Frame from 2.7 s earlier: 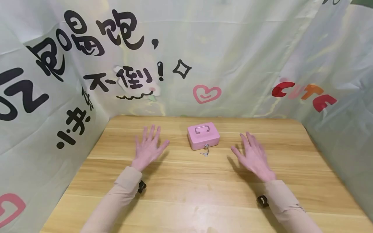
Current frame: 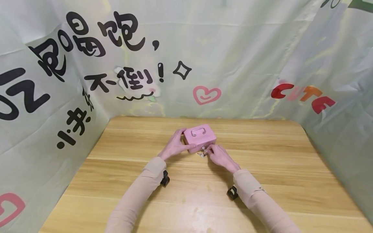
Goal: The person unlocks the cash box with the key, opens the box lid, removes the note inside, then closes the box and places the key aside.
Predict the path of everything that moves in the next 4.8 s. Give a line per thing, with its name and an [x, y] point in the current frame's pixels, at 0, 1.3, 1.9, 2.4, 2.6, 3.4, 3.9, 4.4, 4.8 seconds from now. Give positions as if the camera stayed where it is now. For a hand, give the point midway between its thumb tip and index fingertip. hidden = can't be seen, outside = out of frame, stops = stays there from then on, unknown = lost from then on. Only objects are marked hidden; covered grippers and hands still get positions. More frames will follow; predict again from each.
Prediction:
pink metal cash box: [200, 138] [198, 143] [198, 146] [198, 146] [198, 146] [197, 145] stops
small silver keys on a ring: [203, 152] [197, 163] stops
left hand: [193, 137] [190, 141] [190, 144] [189, 145] [188, 144] [188, 135] [188, 140] [189, 145] [189, 145]
right hand: [211, 152] [213, 146] [214, 145] [214, 145] [214, 144] [215, 135] [216, 129] [215, 132] [213, 136]

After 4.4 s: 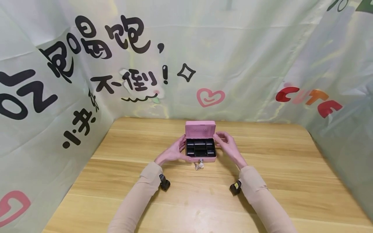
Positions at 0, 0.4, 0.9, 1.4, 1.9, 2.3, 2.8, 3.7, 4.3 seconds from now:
black plastic coin tray: [200, 148] [200, 148] [200, 148] [200, 148] [200, 148] [200, 149] [200, 148] [204, 146] [217, 146]
right hand: [219, 135] [217, 138] [208, 144] [201, 148] [201, 151] [202, 151] [202, 151] [207, 149] [220, 150]

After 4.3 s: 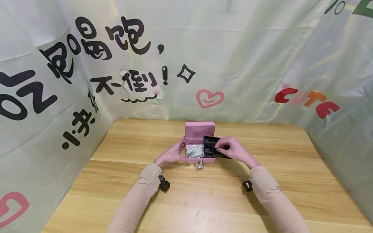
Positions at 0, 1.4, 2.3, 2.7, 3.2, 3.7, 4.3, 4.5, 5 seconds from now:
black plastic coin tray: [217, 147] [238, 146] stops
right hand: [219, 150] [239, 148] [231, 145] [219, 146] [207, 147] [204, 146] [203, 147] [202, 147] [199, 148]

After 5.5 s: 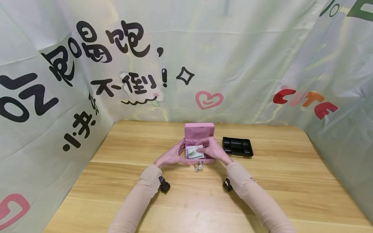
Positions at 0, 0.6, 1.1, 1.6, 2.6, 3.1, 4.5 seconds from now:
folded green banknote: [195, 152] [201, 149] [211, 147] [223, 154] [231, 163] [230, 165] [228, 166]
right hand: [200, 149] [207, 145] [217, 143] [230, 150] [236, 159] [235, 161] [240, 159]

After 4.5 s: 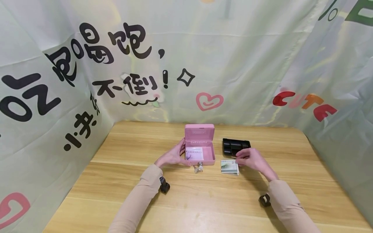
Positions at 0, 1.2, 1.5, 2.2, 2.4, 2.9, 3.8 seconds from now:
right hand: [239, 160] [230, 150] [222, 147] [205, 149] [203, 151] [203, 153] [201, 152]

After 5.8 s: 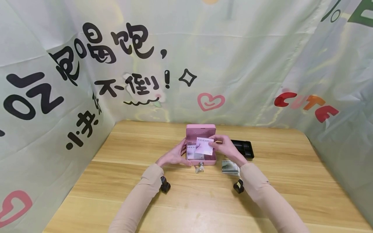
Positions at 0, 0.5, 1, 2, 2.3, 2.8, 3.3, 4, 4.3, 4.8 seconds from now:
folded purple banknote: [205, 146] [215, 148] [235, 153] [253, 162] [252, 165] [250, 168] stops
right hand: [211, 143] [223, 144] [242, 148] [263, 160] [261, 162] [260, 165] stops

